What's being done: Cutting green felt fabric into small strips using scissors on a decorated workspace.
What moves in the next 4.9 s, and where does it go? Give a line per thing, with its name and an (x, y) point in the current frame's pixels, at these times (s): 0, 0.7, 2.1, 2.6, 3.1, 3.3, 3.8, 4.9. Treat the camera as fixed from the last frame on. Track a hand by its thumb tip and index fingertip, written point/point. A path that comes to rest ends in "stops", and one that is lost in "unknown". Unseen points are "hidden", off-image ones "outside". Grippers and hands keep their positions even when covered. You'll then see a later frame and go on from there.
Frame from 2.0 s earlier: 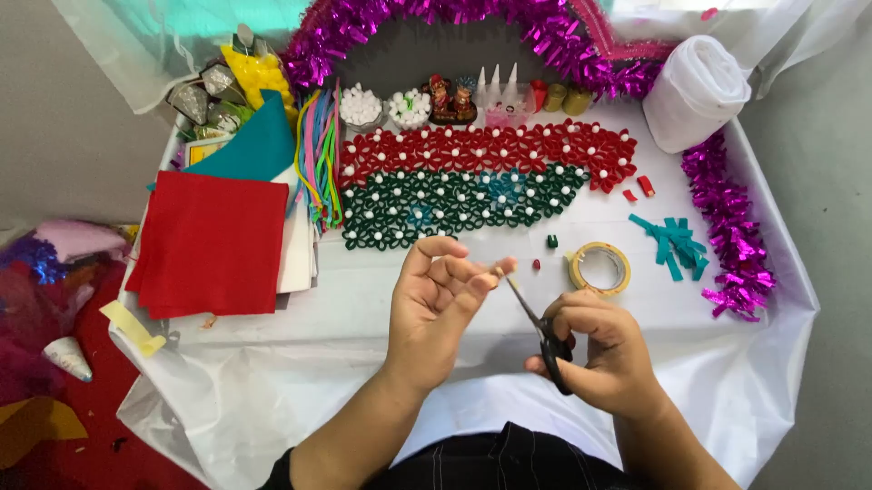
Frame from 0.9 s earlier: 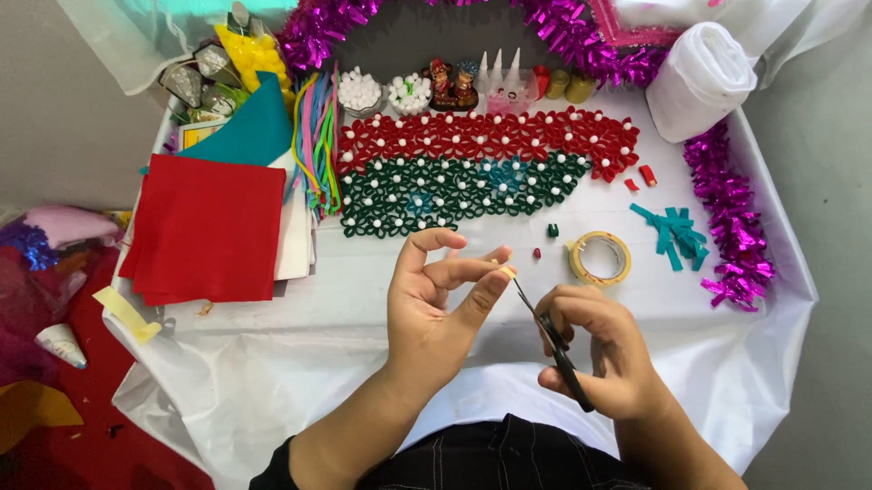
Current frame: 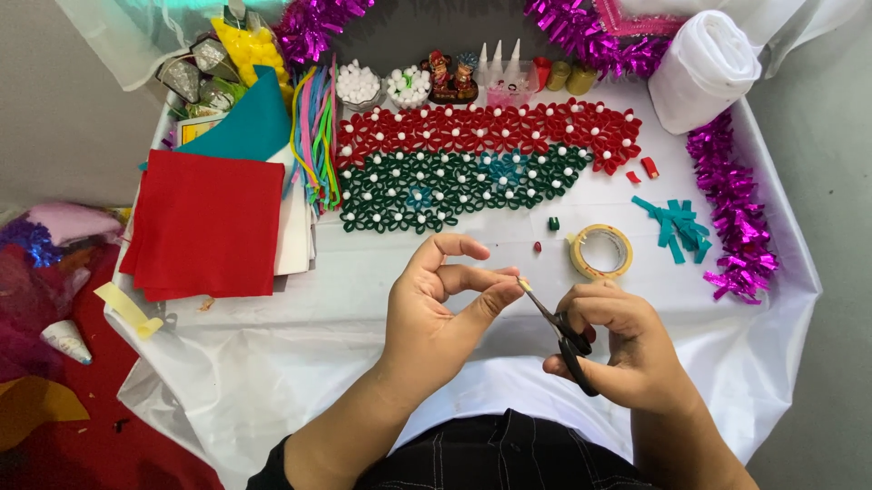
black-handled scissors: (563, 329) (546, 335) (563, 306) (565, 311) (578, 313) (587, 310) (586, 330) (553, 307)
strip of yellowish tape: (523, 284) (492, 259) (510, 270) (518, 280) (516, 286) (525, 338) (537, 364) (508, 274)
left hand: (517, 285)/(484, 261) (463, 272)/(459, 220) (503, 275)/(483, 232) (517, 288)/(497, 238) (515, 292)/(500, 235) (528, 338)/(535, 260) (534, 366)/(546, 287) (501, 277)/(476, 208)
right hand: (537, 367)/(594, 348) (522, 374)/(576, 355) (538, 349)/(591, 324) (545, 345)/(601, 324) (554, 349)/(612, 329) (564, 352)/(617, 327) (620, 360)/(602, 368) (531, 342)/(581, 324)

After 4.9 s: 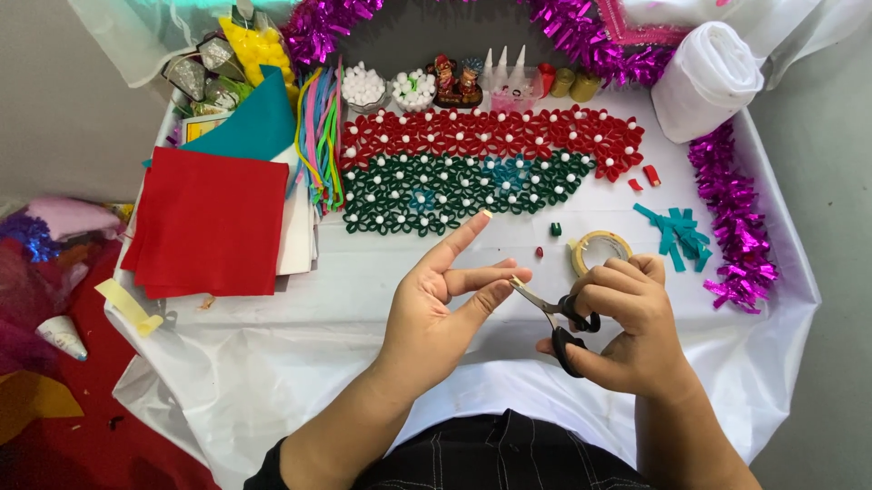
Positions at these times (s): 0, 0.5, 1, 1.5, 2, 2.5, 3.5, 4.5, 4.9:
black-handled scissors: (559, 313) (559, 316) (574, 320) (576, 337) (555, 316) (563, 321) (609, 276) (579, 308) (542, 316)
strip of yellowish tape: (515, 280) (512, 282) (525, 358) (521, 313) (508, 283) (503, 280) (527, 289) (531, 295) (502, 276)
left hand: (509, 283)/(483, 213) (506, 284)/(483, 216) (523, 357)/(543, 268) (513, 319)/(504, 231) (499, 284)/(476, 212) (502, 290)/(472, 211) (496, 330)/(447, 222) (524, 297)/(480, 211) (498, 278)/(448, 198)
right hand: (536, 348)/(586, 331) (536, 348)/(591, 335) (554, 356)/(600, 336) (578, 371)/(582, 353) (538, 353)/(590, 331) (544, 357)/(591, 336) (539, 304)/(591, 265) (541, 312)/(594, 285) (503, 351)/(549, 324)

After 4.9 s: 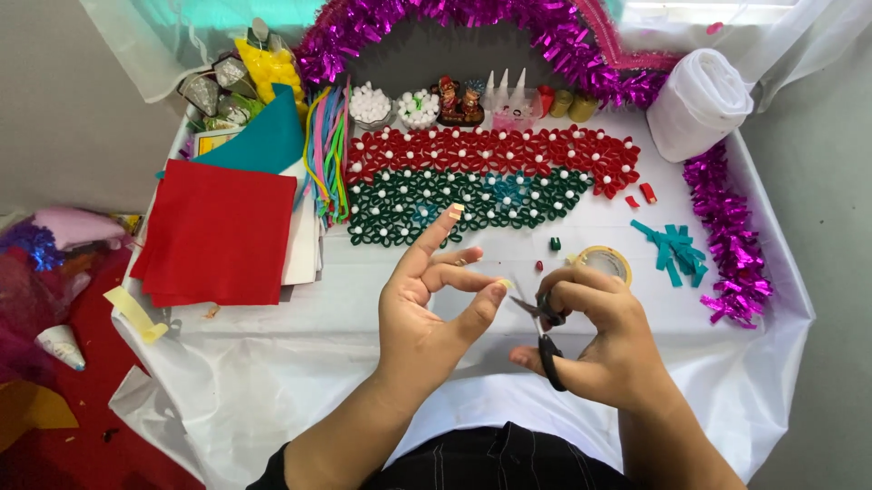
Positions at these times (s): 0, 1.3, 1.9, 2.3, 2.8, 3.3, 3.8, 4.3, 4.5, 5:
black-handled scissors: (542, 324) (528, 324) (535, 332) (538, 346) (544, 365) (542, 367) (556, 378) (561, 391) (559, 385) (552, 378)
strip of yellowish tape: (504, 284) (497, 282) (513, 358) (518, 373) (514, 302) (512, 296) (514, 298) (514, 402) (512, 401) (503, 387)
left hand: (501, 286)/(454, 210) (496, 293)/(476, 226) (512, 354)/(529, 263) (517, 371)/(538, 282) (508, 310)/(480, 228) (508, 302)/(502, 278) (510, 304)/(507, 294) (518, 404)/(543, 273) (515, 405)/(545, 279) (504, 396)/(545, 294)
right hand: (505, 358)/(549, 332) (509, 346)/(577, 332) (520, 351)/(579, 338) (559, 367)/(575, 358) (538, 386)/(580, 360) (520, 375)/(577, 346) (519, 367)/(584, 351) (524, 370)/(578, 358) (526, 367)/(583, 354) (562, 384)/(565, 381)

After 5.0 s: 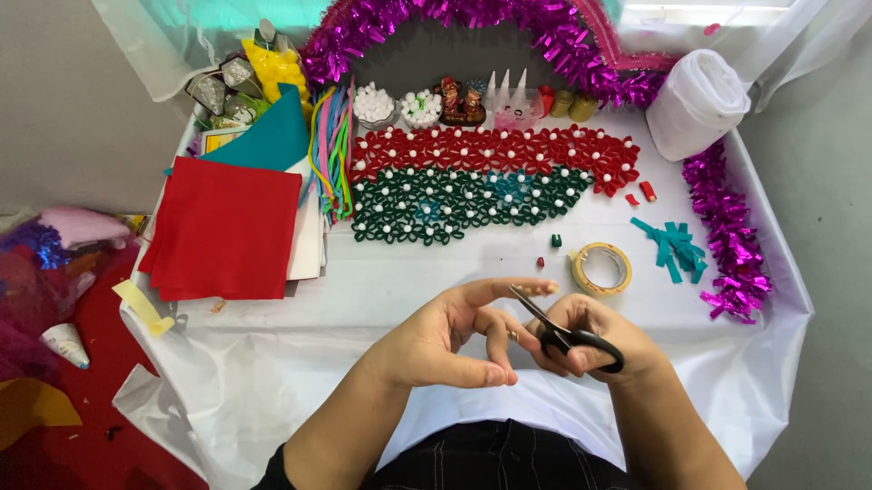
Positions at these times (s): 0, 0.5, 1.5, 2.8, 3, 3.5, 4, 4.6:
black-handled scissors: (556, 331) (542, 312) (539, 305) (557, 278) (528, 295) (506, 287) stops
strip of yellowish tape: (507, 374) (503, 276) (505, 275) (458, 262) (467, 258) hidden hidden hidden
left hand: (508, 382)/(547, 284) (503, 282)/(465, 218) (502, 283)/(480, 222) (450, 263)/(446, 215) (448, 262)/(455, 216) (482, 304)/(481, 231) (510, 341)/(527, 277) (501, 319)/(506, 263)
right hand: (564, 371)/(567, 371) (511, 346)/(558, 332) (518, 330)/(563, 332) (547, 304)/(562, 279) (526, 319)/(538, 292) (514, 284)/(515, 278) (536, 275)/(527, 259) (611, 247)/(610, 242)

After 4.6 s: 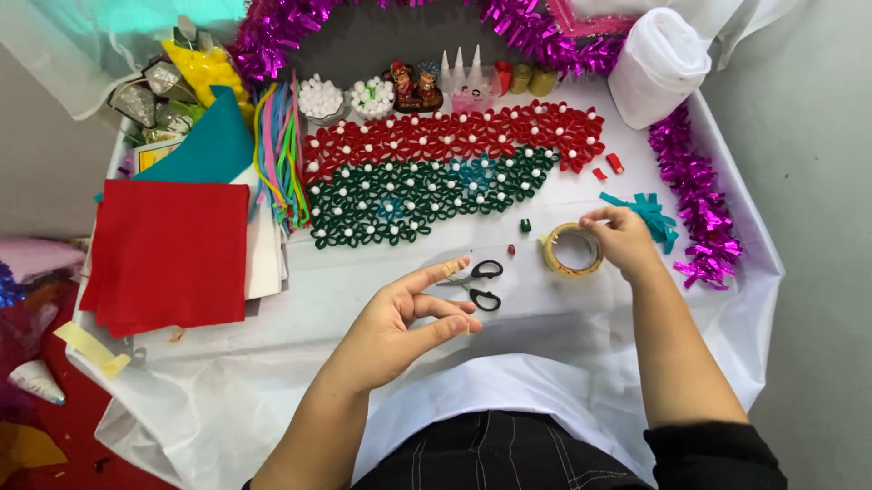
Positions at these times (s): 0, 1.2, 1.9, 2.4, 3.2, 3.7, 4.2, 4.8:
left hand: (464, 326)/(467, 262) (475, 343)/(481, 274) (465, 336)/(469, 273) (459, 334)/(462, 276) (438, 321)/(450, 298) (428, 326)/(440, 304) (440, 335)/(442, 280) (483, 414)/(503, 325)
right hand: (581, 226)/(580, 220) (484, 273)/(478, 261) (579, 227)/(578, 224) (568, 225)/(568, 222) (625, 456)/(614, 432) (624, 439)/(614, 441) (654, 464)/(655, 467) (494, 325)/(491, 321)

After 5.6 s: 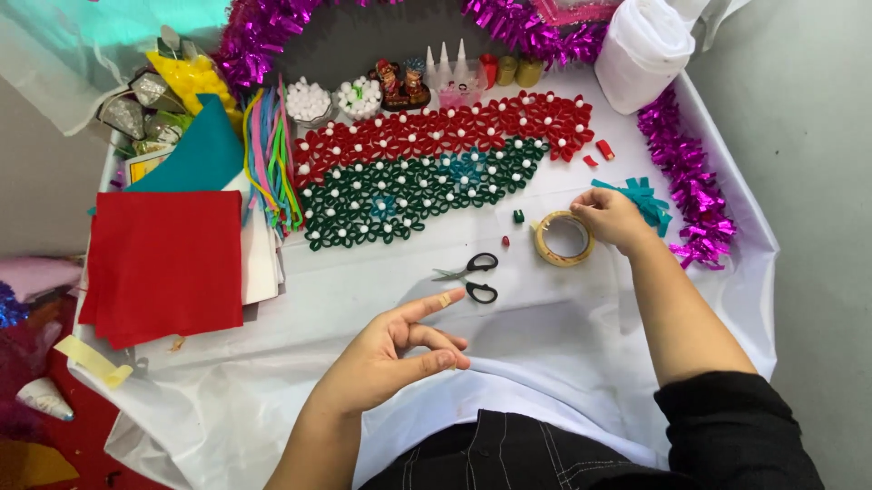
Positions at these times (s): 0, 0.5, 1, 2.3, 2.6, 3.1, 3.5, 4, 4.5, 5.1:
left hand: (455, 359)/(471, 337) (450, 340)/(458, 298) (447, 335)/(459, 330) (451, 345)/(459, 294) (450, 345)/(462, 303) (451, 345)/(466, 329) (454, 347)/(469, 329) (471, 359)/(477, 292) (479, 360)/(486, 294) (475, 352)/(475, 294)
right hand: (573, 205)/(574, 212) (566, 207)/(566, 212) (558, 208)/(568, 204) (578, 205)/(580, 212) (568, 209)/(569, 213) (569, 210)/(568, 215) (570, 205)/(584, 197) (472, 299)/(464, 288) (506, 290)/(508, 287) (571, 210)/(573, 216)

